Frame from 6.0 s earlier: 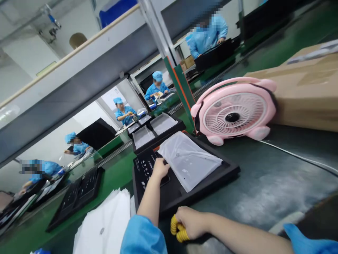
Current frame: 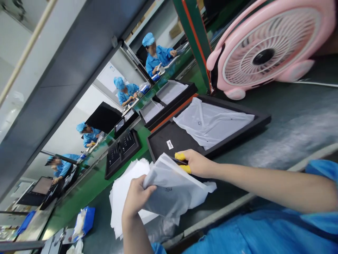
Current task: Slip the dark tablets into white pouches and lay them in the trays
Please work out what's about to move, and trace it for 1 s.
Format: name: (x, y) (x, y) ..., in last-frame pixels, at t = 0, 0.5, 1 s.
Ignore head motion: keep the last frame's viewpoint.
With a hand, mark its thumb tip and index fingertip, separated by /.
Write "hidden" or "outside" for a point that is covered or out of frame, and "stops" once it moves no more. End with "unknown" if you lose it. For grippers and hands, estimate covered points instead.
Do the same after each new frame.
dark tablet: (172, 187) (163, 183) (169, 176)
white translucent pouch: (173, 187) (163, 179) (169, 174)
left hand: (156, 187)/(153, 185) (147, 184)/(146, 183) (152, 172)/(150, 172)
right hand: (172, 174)/(181, 171) (190, 141)/(195, 142) (155, 92)/(156, 94)

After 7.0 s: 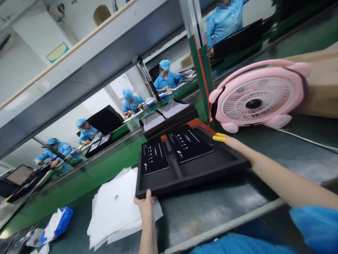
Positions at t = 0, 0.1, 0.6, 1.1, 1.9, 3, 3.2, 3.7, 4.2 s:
black two-slot tray: (185, 161) (190, 159) (192, 154) stops
dark tablet: (189, 143) (191, 144) (189, 141) (189, 141) (189, 141) (189, 138) (188, 136) (217, 139) (220, 177)
white translucent pouch: (117, 203) (117, 203) (117, 203) (118, 202) (169, 214) (171, 202) (171, 210) (170, 218) (173, 227)
left hand: (146, 190)/(138, 192) (154, 198)/(149, 199) (133, 192)/(132, 190) (129, 193)/(131, 196) (201, 206)/(198, 209) (194, 209)/(196, 199) (192, 199)/(192, 192) (177, 196)/(178, 207) (186, 202)/(186, 207)
right hand: (214, 139)/(214, 131) (211, 146)/(209, 135) (175, 207)/(169, 201) (171, 211)/(159, 197) (184, 183)/(180, 177) (166, 113)/(176, 117) (170, 118)/(180, 117) (223, 135)/(234, 130) (243, 182)/(242, 173)

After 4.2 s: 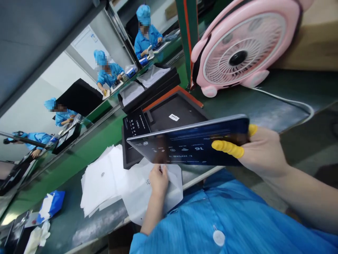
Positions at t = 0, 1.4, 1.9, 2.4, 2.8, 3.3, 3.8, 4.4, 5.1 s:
dark tablet: (190, 143) (163, 154) (163, 156) (163, 158) (152, 154) (166, 147) (157, 130) (177, 118) (175, 112)
white translucent pouch: (152, 189) (129, 158) (147, 170) (167, 158) (151, 151) (166, 145) (157, 127) (177, 117) (175, 111)
left hand: (164, 166)/(164, 170) (156, 157)/(159, 166) (193, 167)/(196, 175) (147, 161)/(144, 165) (138, 156)/(137, 155) (152, 152)/(151, 151) (143, 135)/(142, 134) (165, 116)/(162, 115) (130, 156)/(129, 153)
right hand: (211, 145)/(212, 135) (171, 151)/(173, 145) unknown

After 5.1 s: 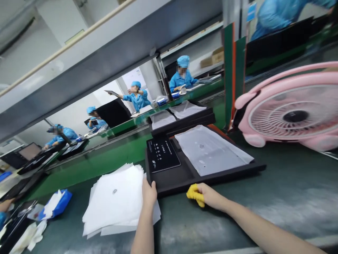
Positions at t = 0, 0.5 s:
left hand: (150, 181)/(149, 177) (138, 188)/(135, 187)
right hand: (188, 199)/(191, 202) (194, 179)/(195, 173)

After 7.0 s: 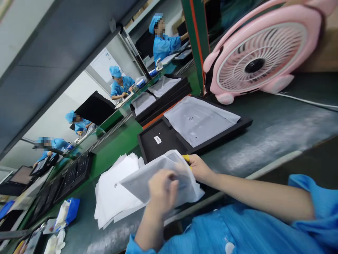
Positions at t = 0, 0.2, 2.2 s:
dark tablet: (156, 182) (170, 180) hidden
white translucent pouch: (160, 181) (173, 178) hidden
left hand: (160, 173)/(155, 165) (152, 177)/(146, 177) unknown
right hand: (175, 168)/(183, 174) (168, 162)/(171, 162) (183, 182)/(179, 184)

